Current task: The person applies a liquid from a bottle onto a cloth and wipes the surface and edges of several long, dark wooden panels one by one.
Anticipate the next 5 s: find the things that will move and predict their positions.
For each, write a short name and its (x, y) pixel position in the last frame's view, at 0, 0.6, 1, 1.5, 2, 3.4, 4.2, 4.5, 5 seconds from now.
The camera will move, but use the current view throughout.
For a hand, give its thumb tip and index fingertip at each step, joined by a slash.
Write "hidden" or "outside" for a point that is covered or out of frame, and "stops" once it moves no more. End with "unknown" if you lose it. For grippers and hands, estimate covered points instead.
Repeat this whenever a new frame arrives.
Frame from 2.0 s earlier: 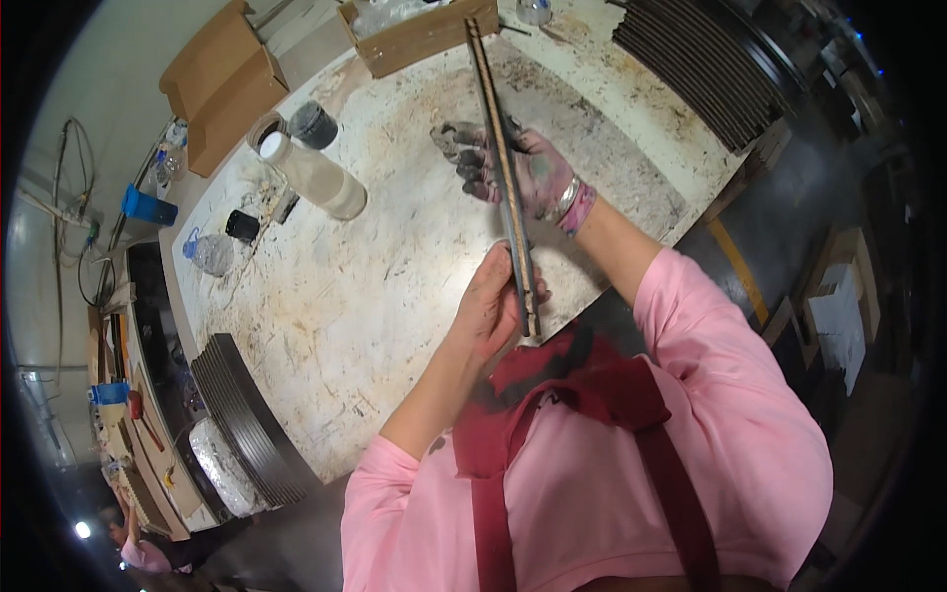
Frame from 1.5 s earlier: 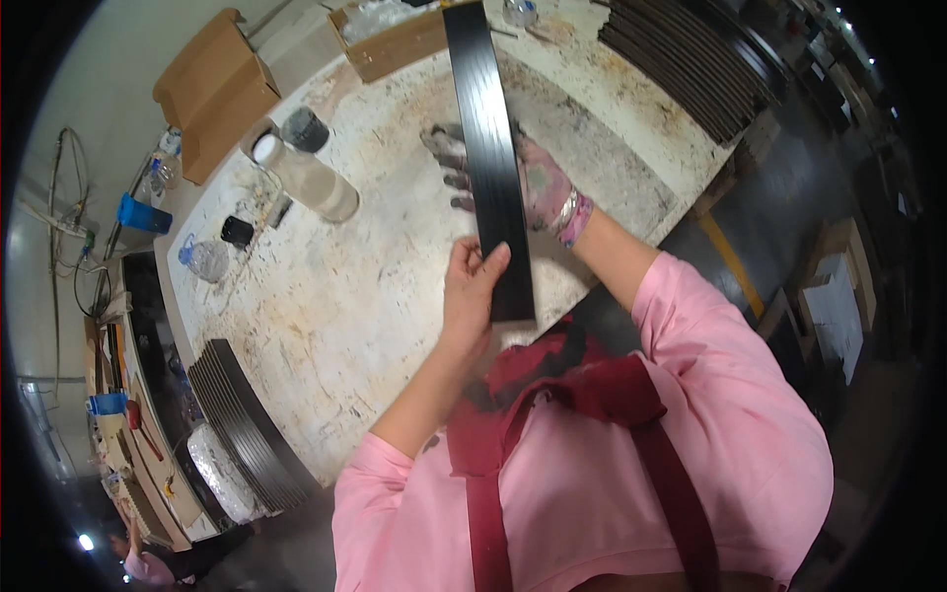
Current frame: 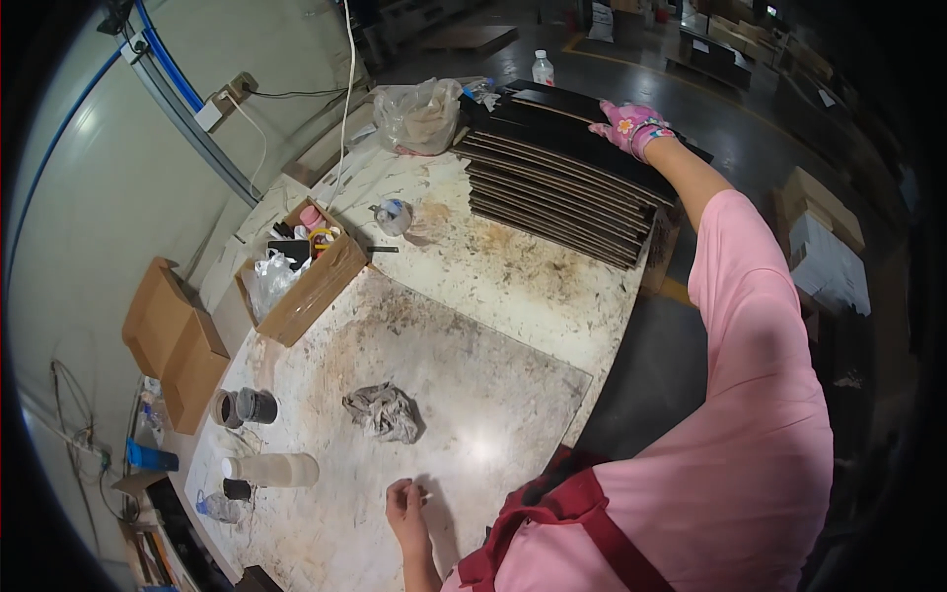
stained grey cloth: (383, 413) (383, 413) (383, 413) (383, 413) (379, 404) (402, 509) (404, 508) (405, 514) (362, 537)
left hand: (415, 486)/(413, 480) (395, 507)/(392, 502) (389, 518)/(385, 514) outside/(322, 589) (336, 540)/(328, 534) (365, 486)/(357, 472) (378, 532)/(358, 516) (348, 512)/(349, 500) (310, 540)/(311, 525)
right hand: (592, 126)/(608, 111) (577, 131)/(599, 101) (601, 139)/(609, 104) (478, 388)/(455, 368) (395, 408)/(379, 379) (406, 488)/(407, 458) (452, 482)/(429, 479) (451, 483)/(436, 475) (405, 522)/(371, 479)

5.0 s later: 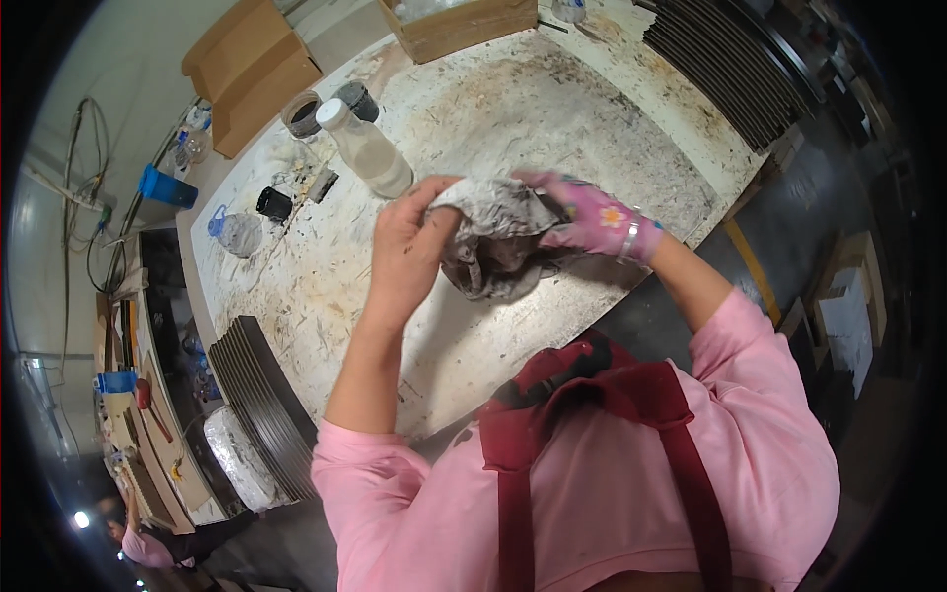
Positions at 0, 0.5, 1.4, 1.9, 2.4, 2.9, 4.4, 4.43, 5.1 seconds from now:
stained grey cloth: (496, 234) (518, 248) (507, 267) (516, 235) (507, 253) (544, 239) (483, 245) (485, 242) (497, 157)
clear bottle with white cap: (368, 151) (368, 151) (368, 151) (368, 151) (368, 151) (368, 151) (385, 273) (386, 270) (416, 155)
left hand: (433, 207)/(446, 186) (441, 328)/(463, 305) (497, 217)/(487, 198) (504, 244)/(503, 221) (465, 179)/(495, 183) (384, 185)/(348, 179) (359, 307)/(378, 247) (358, 306)/(377, 245) (414, 200)/(391, 161)
right hand: (550, 234)/(531, 169) (633, 223)/(610, 198) (520, 206)/(495, 211) (550, 176)/(524, 177) (509, 220)/(484, 226) (548, 213)/(523, 214) (497, 214)/(470, 219) (498, 214)/(471, 218) (526, 169)/(500, 151)

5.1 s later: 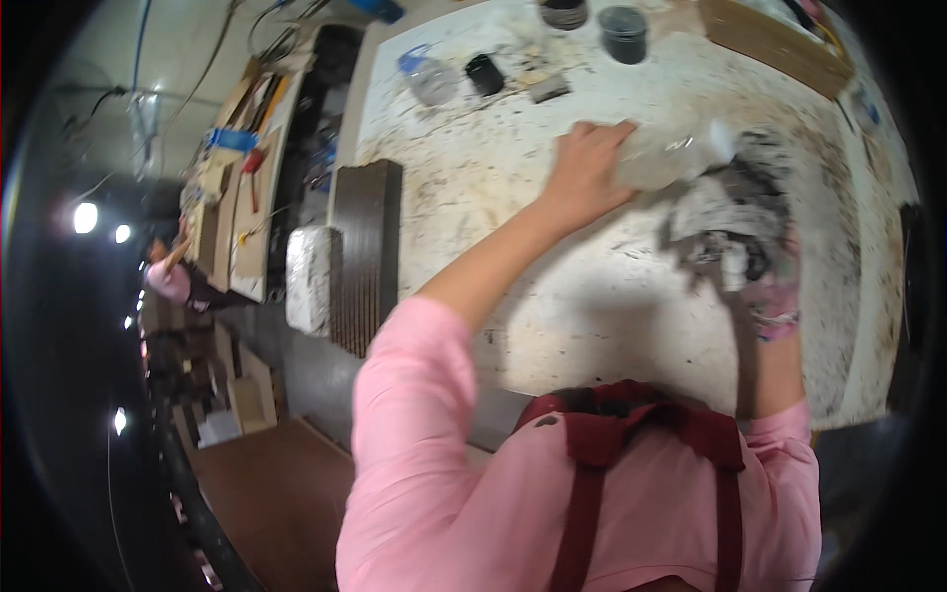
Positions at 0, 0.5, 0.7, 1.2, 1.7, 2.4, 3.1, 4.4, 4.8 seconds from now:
stained grey cloth: (732, 215) (734, 245) (736, 254) (680, 275) (715, 294) (535, 278) (508, 293) (611, 245) (707, 202)
clear bottle with white cap: (666, 154) (654, 90) (654, 100) stops
long dark wooden panel: hidden hidden hidden (384, 275) (550, 294) (527, 307) (556, 292) (588, 299) (597, 296)
left hand: (631, 187)/(634, 132) (658, 156)/(609, 91) (496, 246)/(445, 212) (393, 342)/(383, 327) (481, 332)/(466, 303) (495, 353)/(440, 313) (487, 357)/(446, 320) (572, 334)/(560, 296) (587, 298)/(584, 268)
right hand: (748, 252)/(739, 209) (771, 247)/(747, 223) (770, 257)/(750, 235) (722, 265)/(693, 247) (762, 290)/(734, 266) (546, 293)/(542, 287) (536, 310)/(531, 307) (645, 249)/(644, 234) (703, 216)/(722, 203)

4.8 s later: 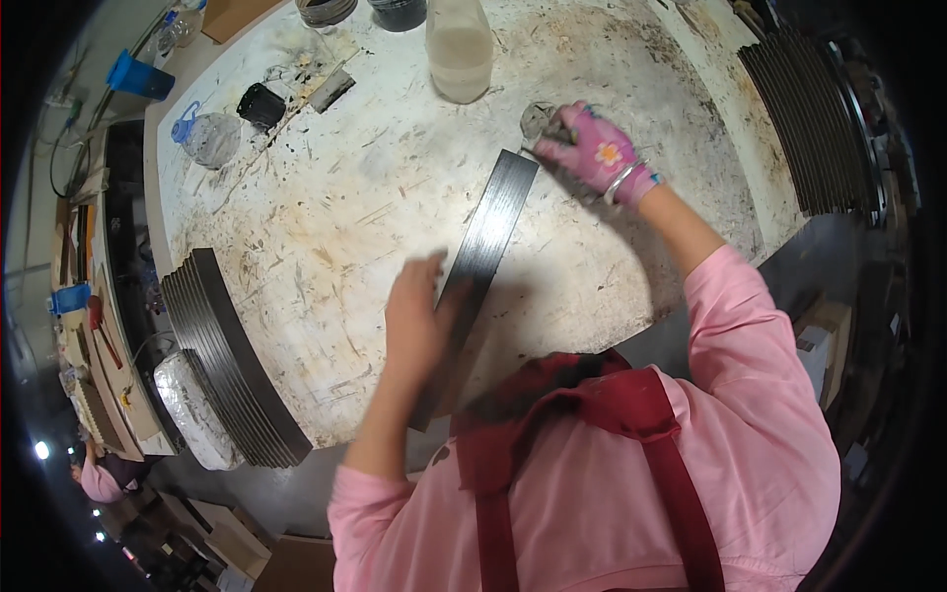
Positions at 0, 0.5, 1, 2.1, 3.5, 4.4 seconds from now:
stained grey cloth: (543, 127) (530, 132) (526, 131) (564, 105) (431, 301) (473, 153)
long dark wooden panel: (473, 278) (473, 278) (473, 278) (481, 268) (450, 324) (450, 330)
left hand: (462, 285)/(443, 256) (486, 192)/(480, 194) (499, 152)/(493, 155) (452, 358)/(427, 307) (419, 418)/(440, 392) (420, 426)/(458, 411)
right hand: (545, 142)/(558, 122) (525, 168)/(541, 135) (525, 169)/(537, 140) (565, 115)/(564, 105) (480, 333)/(460, 312) (489, 154)/(490, 139)

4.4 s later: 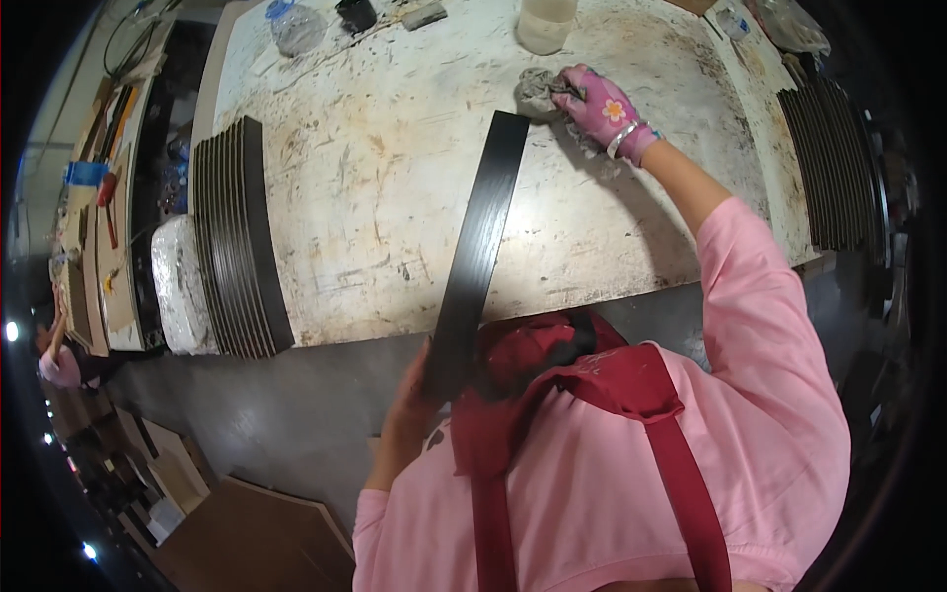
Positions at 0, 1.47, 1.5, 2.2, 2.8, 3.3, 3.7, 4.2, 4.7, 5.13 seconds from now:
stained grey cloth: (542, 95) (471, 200) (470, 201) (466, 202) (490, 199) (538, 244) (525, 130) (522, 160) stops
long dark wooden panel: (478, 249) (479, 261) (479, 261) (493, 249) (490, 252) (490, 244) (528, 179) (526, 170) (520, 162) (517, 168)
left hand: (418, 344)/(461, 340) (452, 380)/(468, 357) (456, 378)/(468, 354) (493, 371)/(486, 350) (497, 374)/(495, 357) (513, 376)/(506, 359) (628, 259)/(620, 264) (413, 197)/(424, 206) outside (443, 5)/(430, 3)
right hand: (556, 97)/(559, 88) (494, 208)/(480, 190) (494, 208)/(480, 191) (493, 219)/(485, 198) (518, 216)/(509, 201) (556, 249)/(552, 242) (520, 163)/(527, 131) (534, 179)/(533, 139) (527, 194)/(522, 146) (528, 193)/(524, 147)

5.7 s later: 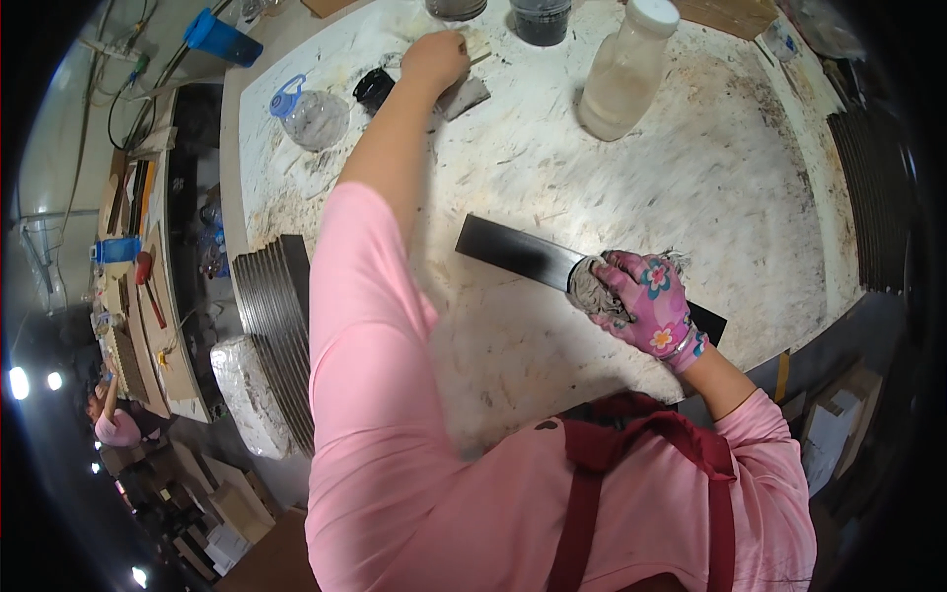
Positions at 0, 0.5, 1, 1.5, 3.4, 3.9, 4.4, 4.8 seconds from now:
stained grey cloth: (596, 289) (597, 290) (596, 290) (598, 286) (601, 285) (599, 285) (631, 243) (599, 284)
thin cotton swab: (476, 61) (468, 58) (458, 55) (405, 133) (441, 235) (440, 237) (399, 236) (397, 258)
left hand: (456, 58)/(457, 56) (470, 70)/(466, 66) (455, 36)/(455, 38) (395, 119)/(398, 115) (426, 214)/(425, 214) (425, 213)/(423, 215) (372, 223)/(370, 226) (366, 249)/(364, 250)
right hand: (603, 314)/(599, 267) (603, 315)/(599, 268) (602, 316)/(600, 268) (602, 311)/(600, 265) (602, 311)/(602, 262) (602, 312)/(602, 263) (637, 257)/(640, 211) (603, 319)/(598, 257)

